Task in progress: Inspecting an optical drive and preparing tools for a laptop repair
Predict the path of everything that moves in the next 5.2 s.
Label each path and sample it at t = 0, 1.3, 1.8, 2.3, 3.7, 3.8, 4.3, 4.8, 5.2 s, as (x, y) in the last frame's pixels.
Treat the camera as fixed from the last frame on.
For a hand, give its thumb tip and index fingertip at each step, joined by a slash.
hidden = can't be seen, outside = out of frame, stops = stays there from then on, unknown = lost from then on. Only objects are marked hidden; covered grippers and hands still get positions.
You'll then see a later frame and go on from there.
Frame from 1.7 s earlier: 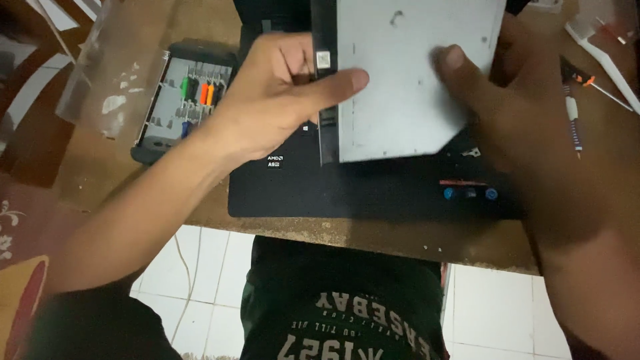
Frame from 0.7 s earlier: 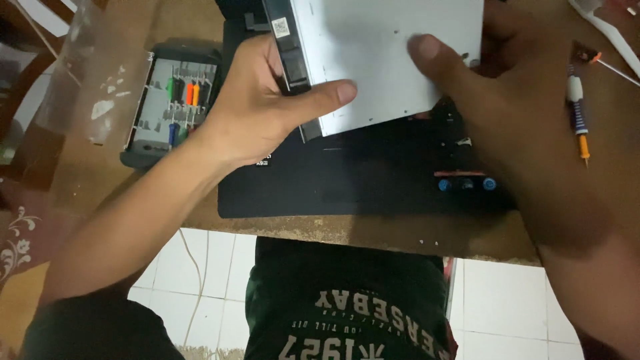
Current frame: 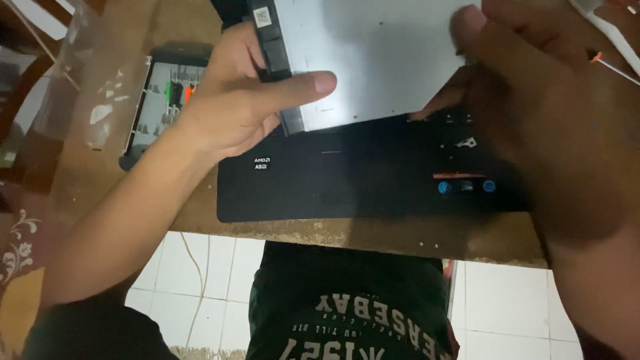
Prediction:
silver laptop optical drive: (358, 48) (354, 49) (363, 45) (340, 65) (359, 97) (350, 90) (357, 53) (361, 51) (352, 64)
left hand: (329, 89)/(332, 55) (307, 61)/(319, 68) (208, 4)/outside (306, 65)/(266, 18) (311, 95)/(290, 59) (310, 74)/(284, 51) outside (251, 5)/outside (242, 75)/(286, 87)
right hand: (460, 39)/(454, 62) (464, 36)/(414, 29) (486, 21)/(437, 2) (472, 31)/(408, 101) (417, 114)/(418, 88) (423, 97)/(419, 87) (456, 54)/(427, 48) (465, 68)/(448, 72) (421, 118)/(439, 67)

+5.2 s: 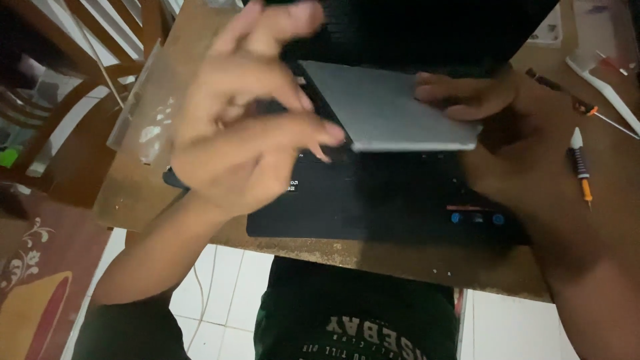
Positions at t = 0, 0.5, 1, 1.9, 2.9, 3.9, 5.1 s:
silver laptop optical drive: (385, 108) (394, 136) (398, 135) (430, 111) (394, 79) (409, 112) (409, 123)
left hand: (307, 113)/(336, 123) (387, 200)/(371, 191) (355, 177)/(364, 201) (356, 179)/(368, 117) (358, 120)/(303, 135) (366, 112)/(323, 137) (376, 119)/(321, 147)
right hand: (437, 154)/(453, 114) (444, 147)/(461, 133) (474, 113)/(476, 133) (550, 112)/(527, 140) (524, 60)/(475, 70) (476, 81)/(467, 90) (471, 89)/(469, 96)

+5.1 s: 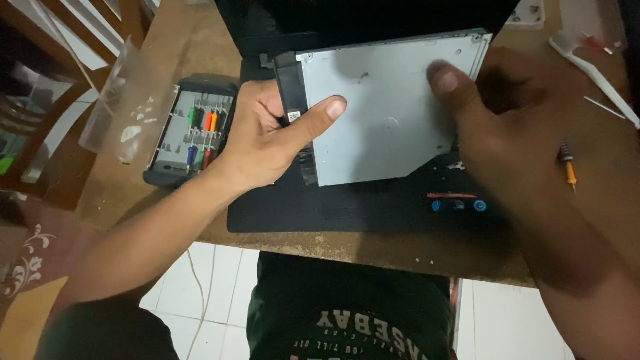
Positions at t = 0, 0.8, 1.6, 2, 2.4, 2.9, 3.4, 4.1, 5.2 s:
silver laptop optical drive: (378, 108) (343, 64) (348, 68) (340, 70) (337, 69) (331, 71) (328, 71) (355, 124) (358, 111)
left hand: (341, 105)/(288, 137) (301, 52)/(247, 101) (339, 107)/(319, 95) (327, 106)/(306, 91) (318, 108)/(303, 64) (312, 82)/(300, 33) (315, 88)/(305, 51) (340, 88)/(342, 95) (323, 132)/(330, 100)
right hand: (438, 71)/(440, 79) (398, 86)/(416, 67) (410, 84)/(408, 74) (403, 86)/(399, 54) (425, 85)/(399, 85) (449, 77)/(433, 134) (432, 88)/(401, 110) (419, 70)/(424, 101) (409, 108)/(446, 60)

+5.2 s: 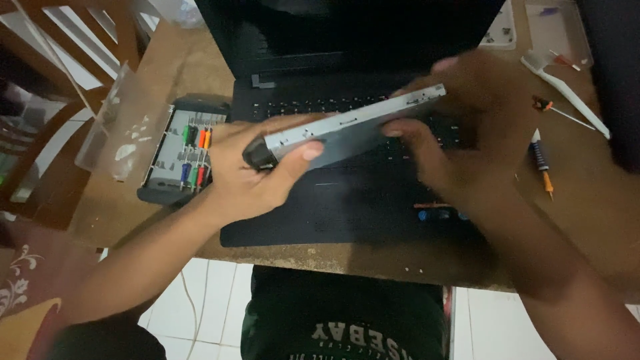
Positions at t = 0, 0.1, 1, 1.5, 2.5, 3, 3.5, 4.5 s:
silver laptop optical drive: (345, 130) (344, 131) (360, 155) (355, 139) (369, 150) (351, 124) (361, 120) (360, 116)
left hand: (313, 151)/(319, 121) (318, 152)/(325, 118) (338, 196)/(340, 156) (304, 151)/(320, 116) (325, 147)/(305, 125) (295, 99)/(300, 100) (330, 163)/(347, 145) (330, 182)/(350, 135)
right hand: (392, 127)/(424, 84) (387, 115)/(414, 96) (416, 140)/(427, 134) (427, 102)/(447, 84) (437, 70)/(433, 64) (405, 81)/(387, 73) (407, 77)/(393, 95) (412, 71)/(387, 80)

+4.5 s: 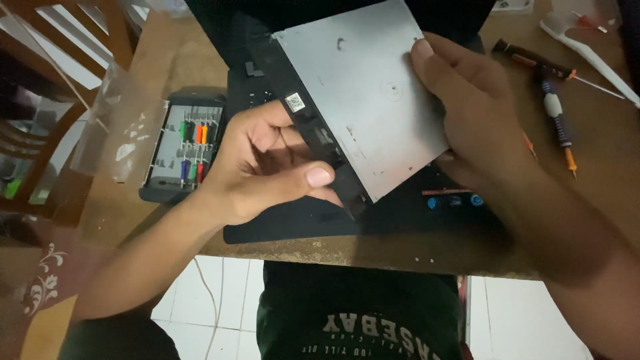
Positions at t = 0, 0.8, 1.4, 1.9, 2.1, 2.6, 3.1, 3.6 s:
silver laptop optical drive: (358, 102) (339, 113) (371, 122) (355, 149) (359, 146) (364, 147) (381, 118) (373, 121)
left hand: (327, 178)/(348, 125) (307, 123)/(283, 102) (286, 100)/(266, 25) (279, 116)/(267, 91) (277, 115)/(270, 88) (278, 97)/(276, 92) (306, 134)/(276, 20) (313, 130)/(286, 28)
right hand: (416, 48)/(388, 59) (427, 57)/(372, 125) (413, 101)/(430, 107) (377, 138)/(389, 131) (383, 137)/(393, 123) (383, 123)/(404, 119) (404, 76)/(405, 87) (394, 85)/(399, 90)

